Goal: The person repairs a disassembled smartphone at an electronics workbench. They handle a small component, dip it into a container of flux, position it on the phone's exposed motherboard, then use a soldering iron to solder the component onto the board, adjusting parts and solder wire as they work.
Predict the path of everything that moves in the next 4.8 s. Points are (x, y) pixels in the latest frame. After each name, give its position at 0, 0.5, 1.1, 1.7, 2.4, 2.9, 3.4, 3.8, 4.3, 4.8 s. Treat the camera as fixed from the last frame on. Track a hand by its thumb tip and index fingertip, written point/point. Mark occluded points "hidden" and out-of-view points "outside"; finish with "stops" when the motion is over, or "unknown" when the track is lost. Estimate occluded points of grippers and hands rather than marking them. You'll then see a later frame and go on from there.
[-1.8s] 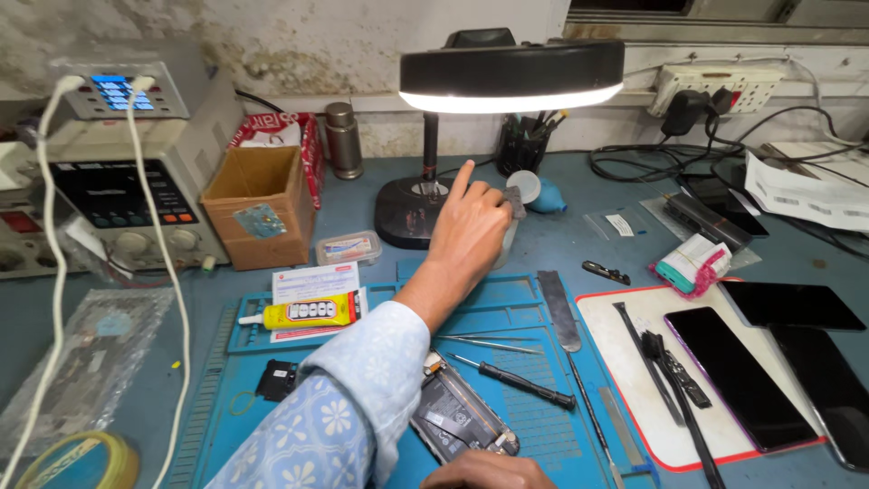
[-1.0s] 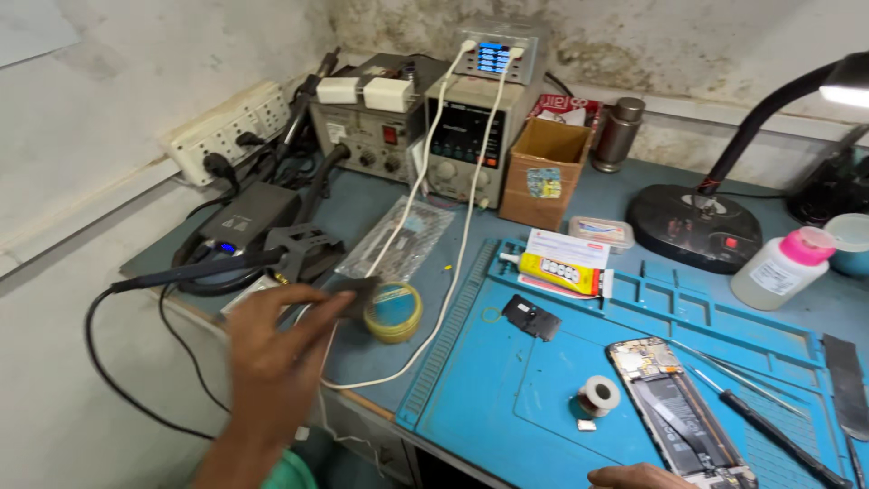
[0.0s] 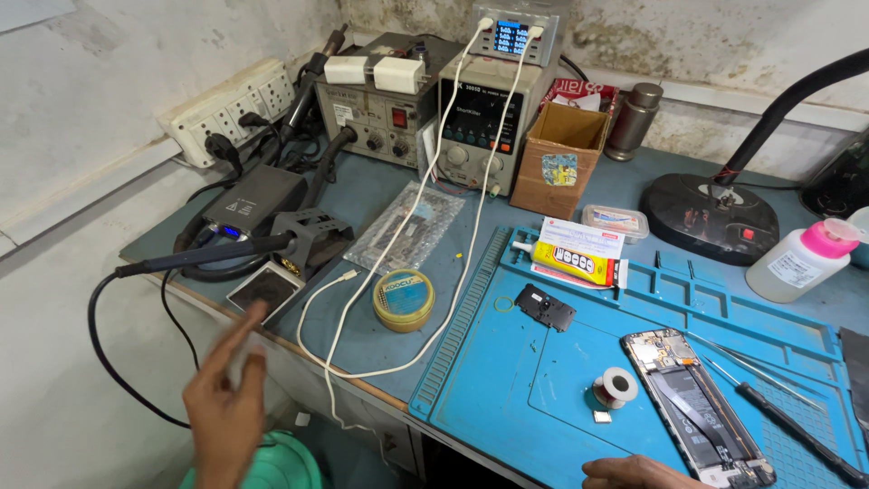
small silver phone component: (603, 417) (603, 417) (603, 417) (603, 417) (603, 417) (603, 417) (598, 414) (602, 425) (601, 441) (601, 445)
left hand: (259, 352)/(256, 314) (333, 408)/(343, 385) (432, 375)/(436, 342) (359, 260)/(373, 251) (546, 414)/(544, 408) (562, 428)/(560, 393) (595, 422)/(579, 395) (600, 435)/(590, 418) (594, 449)/(596, 424) (593, 454)/(594, 433)
right hand: outside/(590, 461) outside/(596, 476) outside/(596, 485) outside/(607, 470) (605, 476)/(608, 433) (631, 466)/(640, 436) (667, 466)/(694, 413) (680, 473)/(696, 427) outside outside

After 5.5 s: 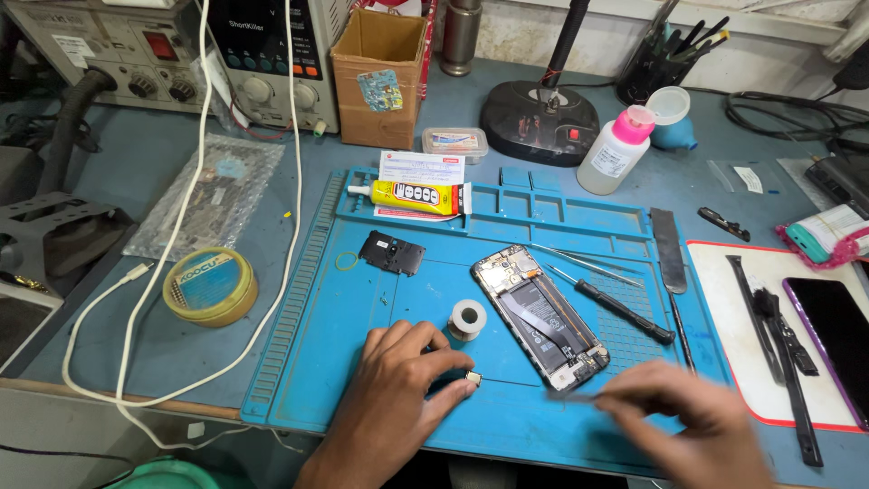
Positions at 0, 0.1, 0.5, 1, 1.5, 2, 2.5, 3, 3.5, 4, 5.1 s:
thin flat metal blade: (587, 398) (547, 412) (504, 375) stops
right hand: (621, 419)/(615, 402) (569, 429)/(573, 413) (524, 400)/(521, 375) (523, 401)/(521, 378) stops

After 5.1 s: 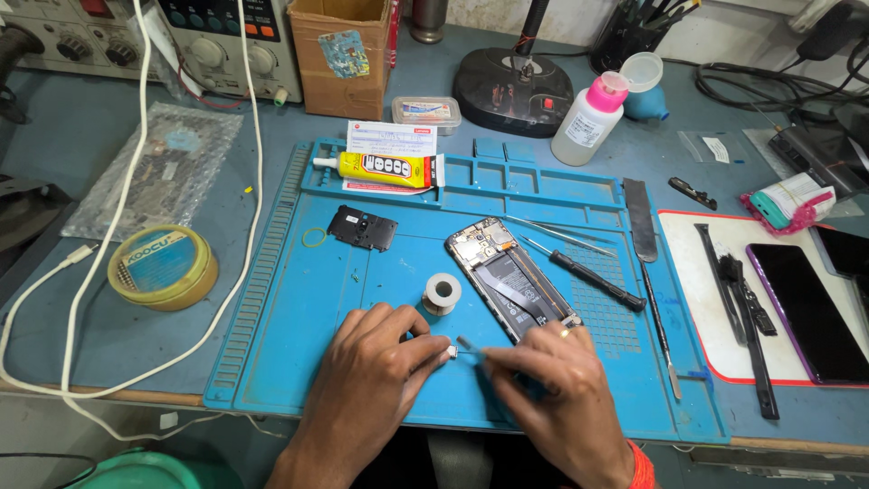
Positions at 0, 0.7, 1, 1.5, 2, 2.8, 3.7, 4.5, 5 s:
right hand: (493, 373)/(491, 354) (489, 374)/(486, 357) (490, 376)/(486, 357) (491, 372)/(487, 354) (492, 375)/(489, 354) (492, 370)/(489, 349) (477, 367)/(471, 348) stops

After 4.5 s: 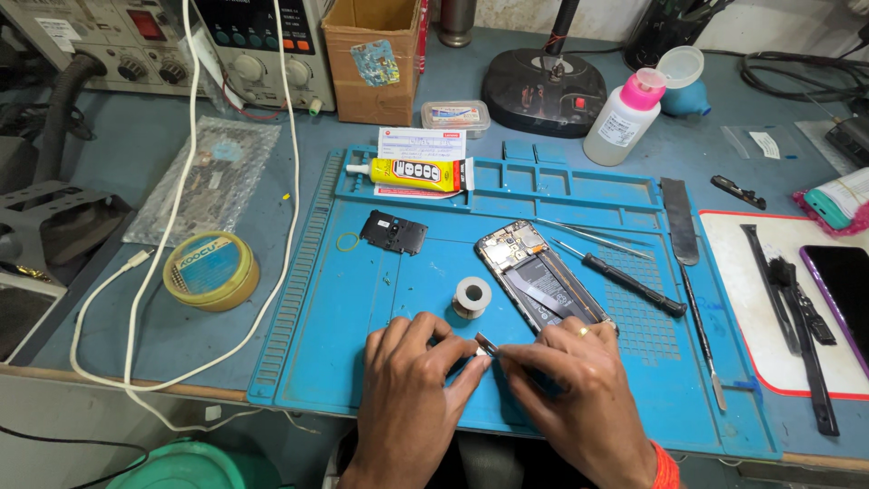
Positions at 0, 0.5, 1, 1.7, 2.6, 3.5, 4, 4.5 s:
thin flat metal blade: (493, 348) (498, 340) (492, 347) (494, 337) (485, 342) (488, 343) (493, 337) (505, 362)
right hand: (509, 371)/(505, 352) (510, 368)/(505, 349) (508, 368)/(503, 351) (506, 363)/(502, 349) (500, 361)/(496, 350) (504, 362)/(500, 348) (504, 363)/(501, 349) (520, 385)/(517, 365)

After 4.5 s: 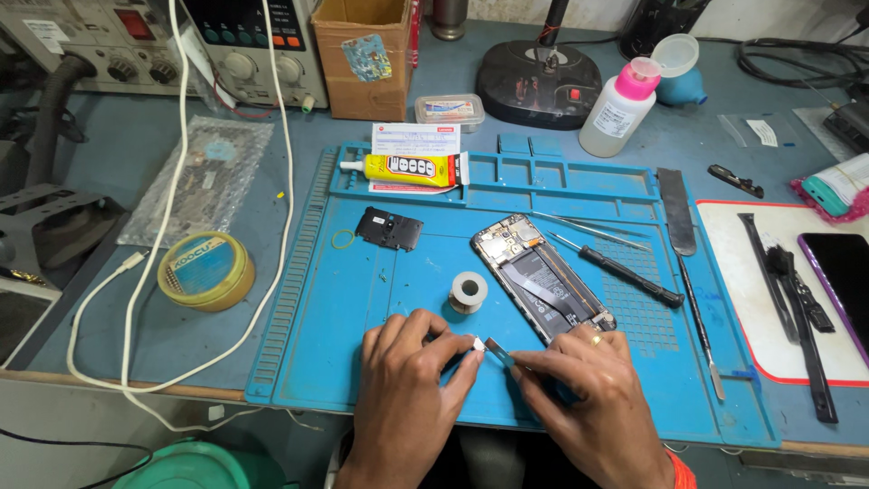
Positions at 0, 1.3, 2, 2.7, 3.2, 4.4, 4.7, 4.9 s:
thin flat metal blade: (504, 356) (502, 354) (489, 339) (498, 347) (506, 352) (654, 325) stops
left hand: (478, 357)/(469, 341) (477, 356)/(468, 341) (480, 357)/(469, 343) (480, 357)/(470, 345) (479, 356)/(469, 343) (474, 355)/(459, 329) (472, 344)/(452, 285) (476, 329)/(470, 258)
right hand: (518, 378)/(515, 359) (520, 378)/(517, 358) (503, 361)/(496, 342) (517, 369)/(512, 349) (520, 375)/(516, 356) (622, 329)/(630, 297) (572, 370)/(579, 294) (548, 376)/(558, 307)

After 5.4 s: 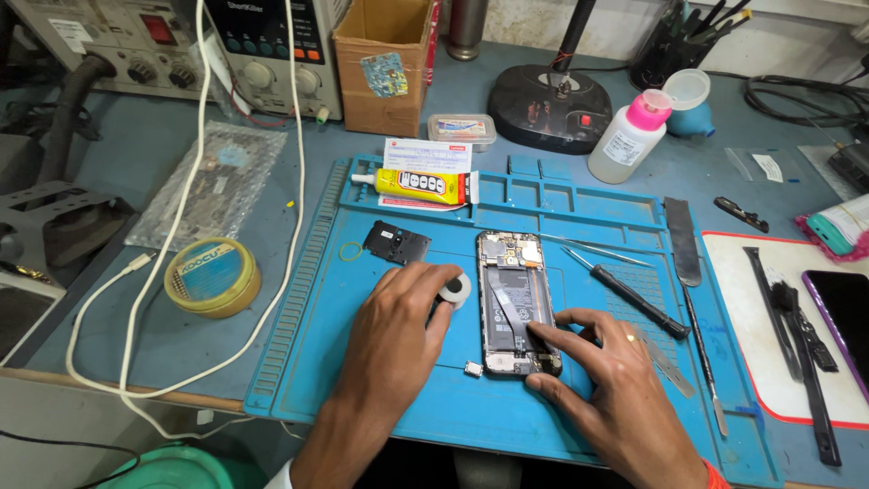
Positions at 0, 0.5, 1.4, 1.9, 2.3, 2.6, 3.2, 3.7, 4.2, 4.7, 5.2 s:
small silver phone component: (472, 368) (471, 368) (490, 375) (504, 377) (498, 375) (498, 380) (497, 379) (498, 371) stops
left hand: (453, 304)/(454, 269) (469, 382)/(465, 362) (485, 381)/(482, 368) (487, 391)/(494, 373) (490, 385)/(494, 369) (493, 377)/(495, 368) (494, 391)/(495, 373) (500, 378)/(495, 358) (493, 388)/(493, 357) (487, 387)/(484, 364) (486, 389)/(485, 369)
right hand: (530, 384)/(530, 319) (527, 384)/(532, 330) (534, 401)/(522, 351) (535, 400)/(529, 353) (535, 400)/(528, 352) (536, 399)/(529, 353) (536, 397)/(532, 351) (538, 398)/(534, 351) (538, 398)/(533, 351) (525, 401)/(514, 364) (524, 399)/(511, 365)

